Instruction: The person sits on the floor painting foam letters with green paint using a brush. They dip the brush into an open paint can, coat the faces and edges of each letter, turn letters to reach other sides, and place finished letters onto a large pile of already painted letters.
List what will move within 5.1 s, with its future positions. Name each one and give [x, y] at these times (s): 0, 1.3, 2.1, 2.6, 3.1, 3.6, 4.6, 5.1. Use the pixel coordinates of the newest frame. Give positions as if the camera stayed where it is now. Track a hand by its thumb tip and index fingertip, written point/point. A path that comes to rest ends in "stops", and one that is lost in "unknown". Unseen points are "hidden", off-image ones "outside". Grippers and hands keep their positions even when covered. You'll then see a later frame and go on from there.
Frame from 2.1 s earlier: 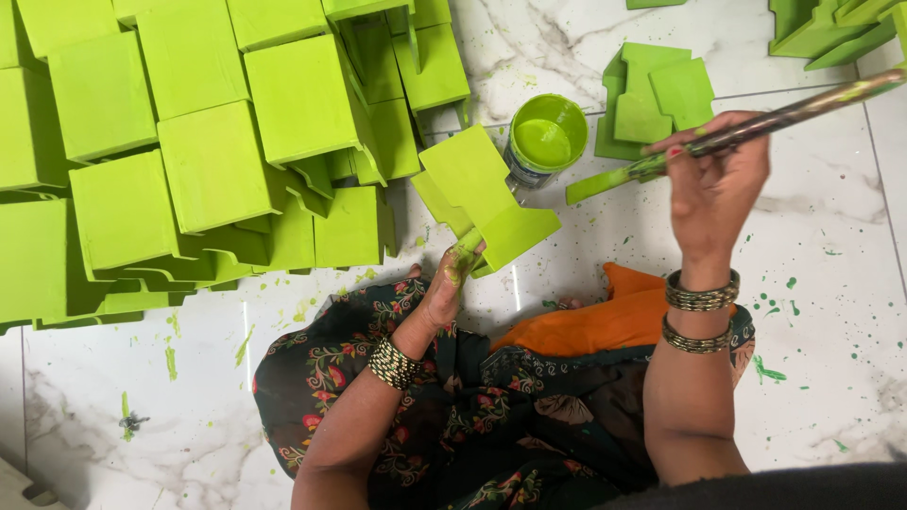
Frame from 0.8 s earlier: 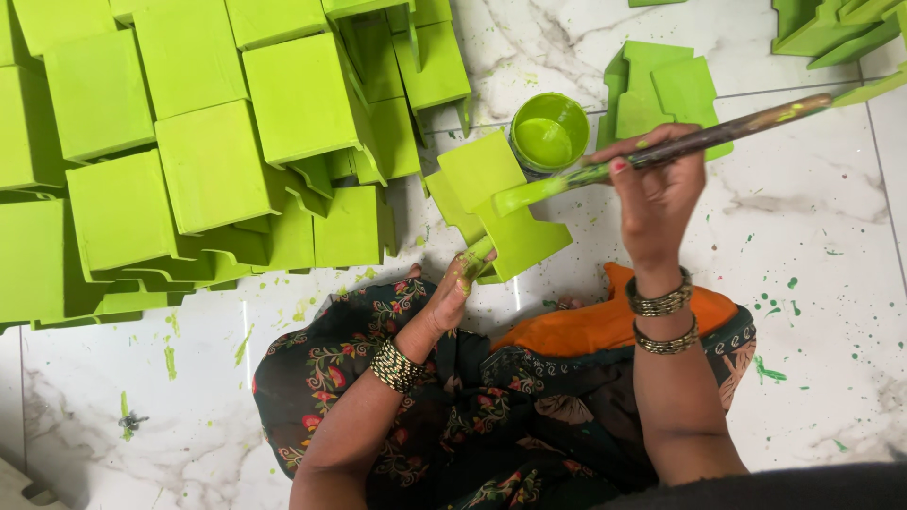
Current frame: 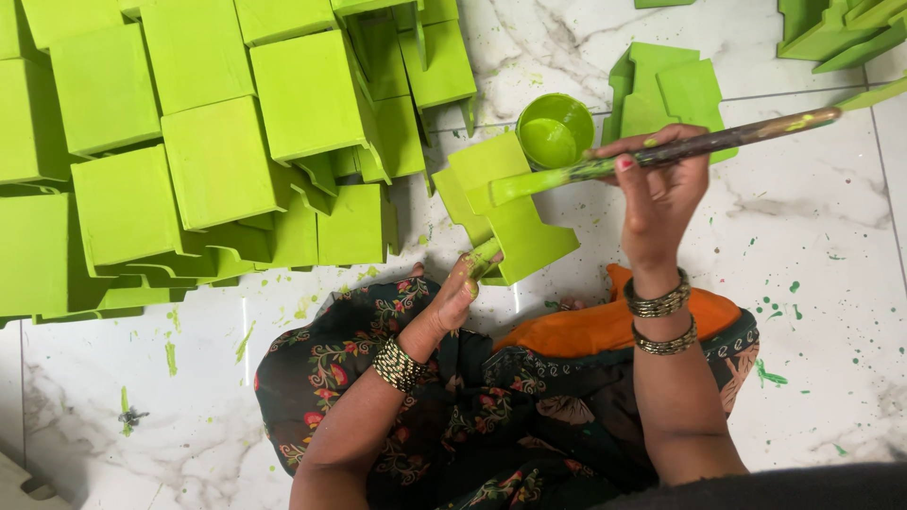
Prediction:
long dark-handled paintbrush: [666, 152] [698, 154] [652, 143] [713, 135] [645, 144] [729, 139] [639, 131] [690, 103]
left hand: [470, 283]/[496, 249] [476, 285]/[497, 249] [487, 292]/[504, 253] [490, 296]/[502, 250] [500, 308]/[514, 249] [497, 306]/[510, 246] [449, 241]/[494, 224] [472, 249]/[501, 227]
right hand: [625, 156]/[655, 139] [682, 128]/[703, 133] [625, 143]/[655, 128] [664, 128]/[702, 124] [616, 141]/[647, 130] [675, 128]/[712, 131] [600, 143]/[623, 115] [658, 96]/[696, 87]

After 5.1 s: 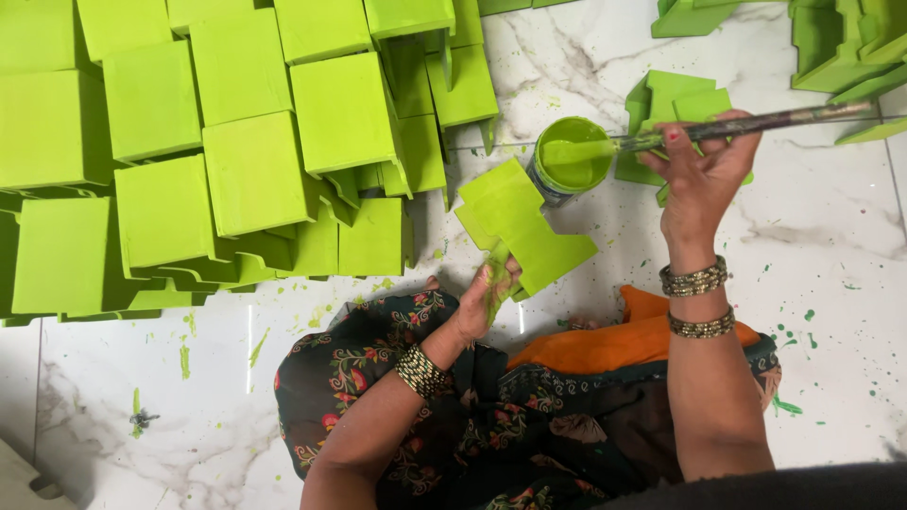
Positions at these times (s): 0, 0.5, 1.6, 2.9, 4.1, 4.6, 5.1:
long dark-handled paintbrush: [709, 130] [651, 156] [681, 154] [668, 202] [636, 232] [634, 236] [641, 249]
left hand: [486, 265]/[514, 244] [515, 297]/[532, 274] [515, 303]/[524, 261] [493, 289]/[521, 265] [489, 283]/[513, 259] [489, 281]/[514, 259] [489, 278]/[514, 243]
right hand: [676, 122]/[714, 114] [630, 156]/[658, 139] [643, 154]/[684, 141] [617, 196]/[649, 187] [585, 231]/[607, 226] [579, 234]/[602, 226] [583, 245]/[598, 238]

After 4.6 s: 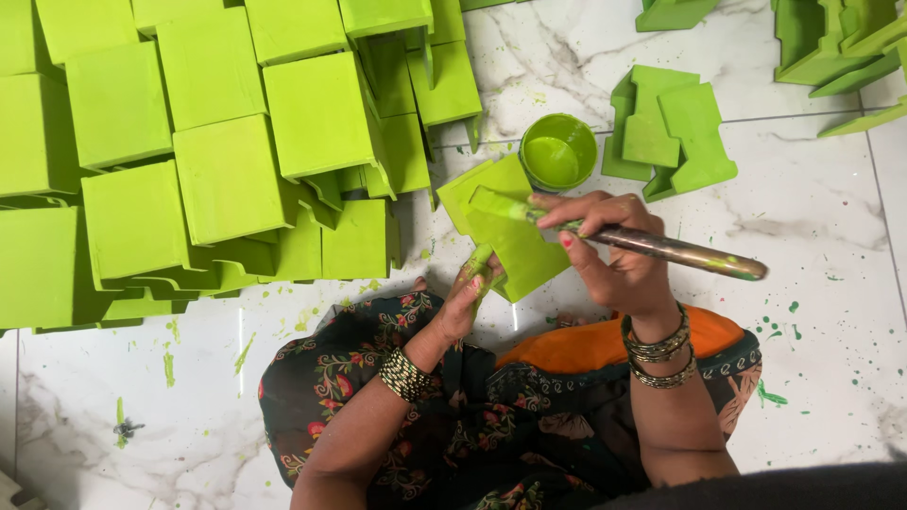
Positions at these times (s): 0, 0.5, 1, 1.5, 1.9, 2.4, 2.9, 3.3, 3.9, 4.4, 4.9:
long dark-handled paintbrush: [618, 235] [624, 249] [599, 274] [639, 276] [643, 206] [658, 211] [664, 209] [676, 216] [610, 252] [691, 198] [667, 212]
left hand: [477, 280]/[502, 257] [476, 277]/[502, 241] [485, 280]/[505, 239] [487, 284]/[504, 239] [459, 261]/[496, 236] [435, 249]/[478, 231] [431, 248]/[474, 234] [442, 251]/[476, 234] [447, 254]/[482, 236] [426, 242]/[478, 225] [422, 237]/[478, 218]
right hand: [564, 234]/[586, 226] [567, 245]/[582, 238] [553, 267]/[565, 269] [582, 270]/[593, 265] [590, 207]/[614, 198] [601, 209]/[626, 199] [604, 215]/[630, 205] [612, 220]/[641, 210] [563, 271]/[575, 261] [640, 183]/[668, 182] [614, 205]/[644, 198]

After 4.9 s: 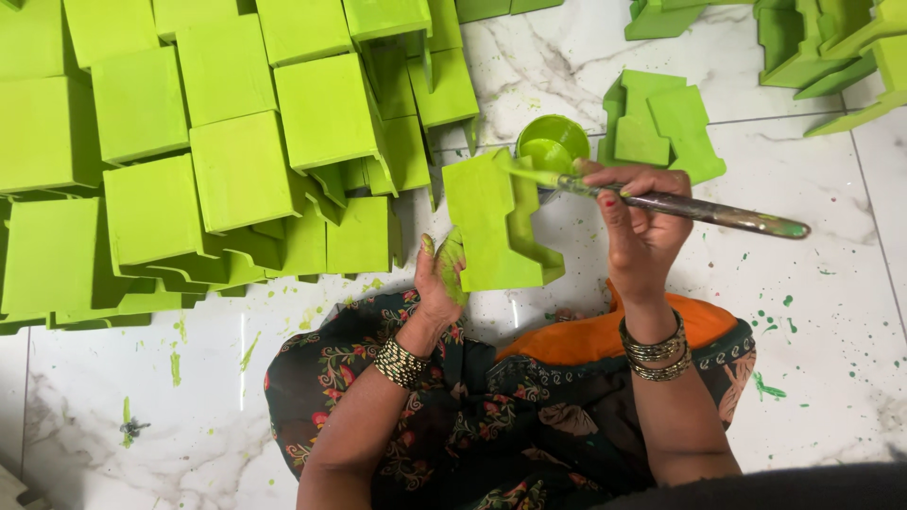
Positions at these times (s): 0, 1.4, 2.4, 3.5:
green U-shaped piece with notched sides: [499, 222] [459, 190] [491, 200] [483, 203]
long dark-handled paintbrush: [655, 200] [691, 374] [633, 419] [672, 449]
left hand: [422, 236]/[477, 219] [361, 207]/[439, 178] [379, 206]/[447, 178] [410, 235]/[479, 195]
right hand: [605, 194]/[632, 187] [655, 356]/[684, 353] [585, 407]/[616, 401] [635, 428]/[654, 433]

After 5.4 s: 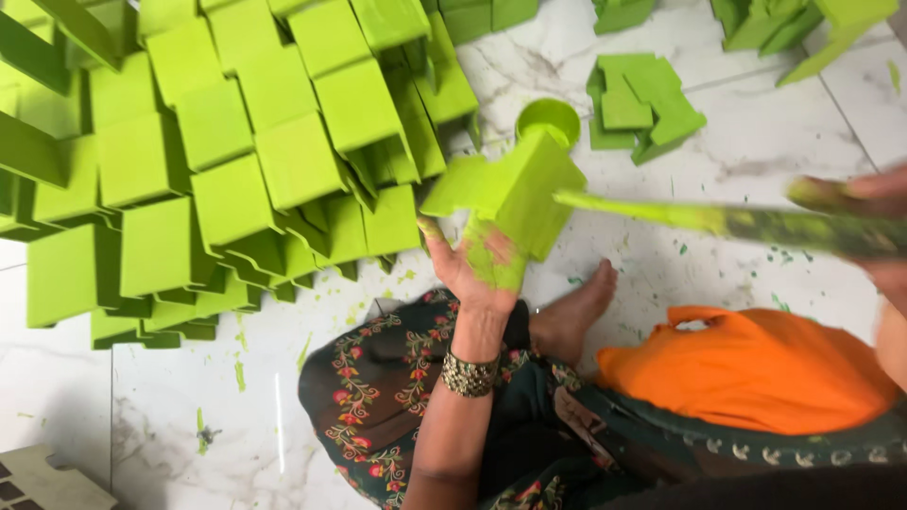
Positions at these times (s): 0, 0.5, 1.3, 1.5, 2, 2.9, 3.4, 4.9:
green U-shaped piece with notched sides: [510, 191] [510, 195] [510, 205] [493, 226] [498, 236] [492, 250] [486, 258] [487, 259]
long dark-handled paintbrush: [794, 229] [734, 147] [687, 44] [643, 94] [675, 71] [678, 106] [569, 136] [601, 118]
left hand: [419, 225]/[486, 183] [420, 229]/[476, 181] [419, 217]/[486, 184] [399, 235]/[469, 203] [404, 242]/[470, 215] [395, 254]/[463, 227] [394, 266]/[459, 240] [392, 271]/[458, 242]
right hand: [874, 244]/[880, 230] [822, 120]/[782, 129] [721, 42]/[721, 37] [673, 69]/[660, 67] [650, 80]/[669, 57] [616, 126]/[645, 105] [556, 147]/[553, 136] [578, 128]/[590, 109]

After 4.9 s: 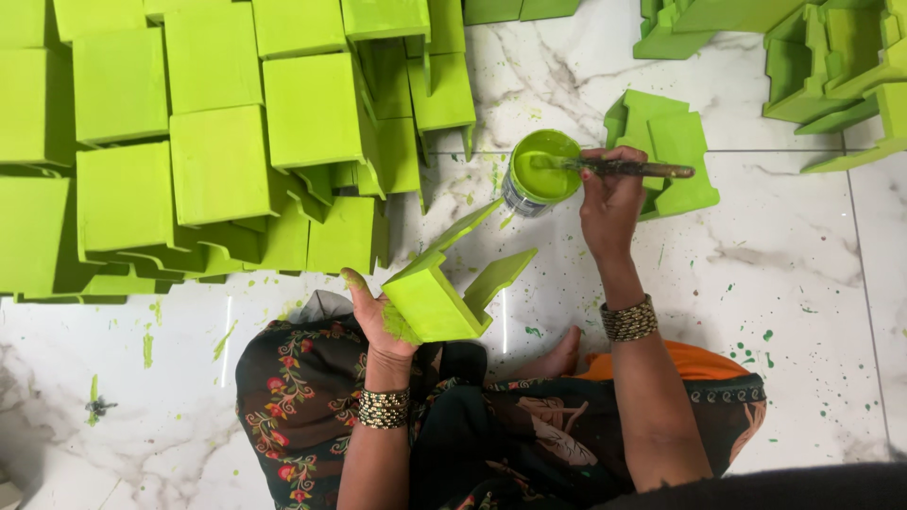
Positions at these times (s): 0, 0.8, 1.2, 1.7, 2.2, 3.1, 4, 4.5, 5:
green U-shaped piece with notched sides: [451, 283] [473, 282] [465, 280] stops
long dark-handled paintbrush: [612, 167] [619, 160] [655, 150] [708, 155] [708, 161] [740, 198] [657, 301] [659, 276] [695, 295]
left hand: [344, 274]/[425, 257] [373, 260]/[458, 251] [361, 259]/[447, 251] stops
right hand: [584, 169]/[604, 154] [587, 170]/[607, 151] [626, 152]/[654, 137] [699, 151]/[729, 131] [658, 171]/[704, 148] [665, 197]/[707, 187] [578, 290]/[613, 275] [579, 276]/[614, 260] [638, 292]/[677, 277]

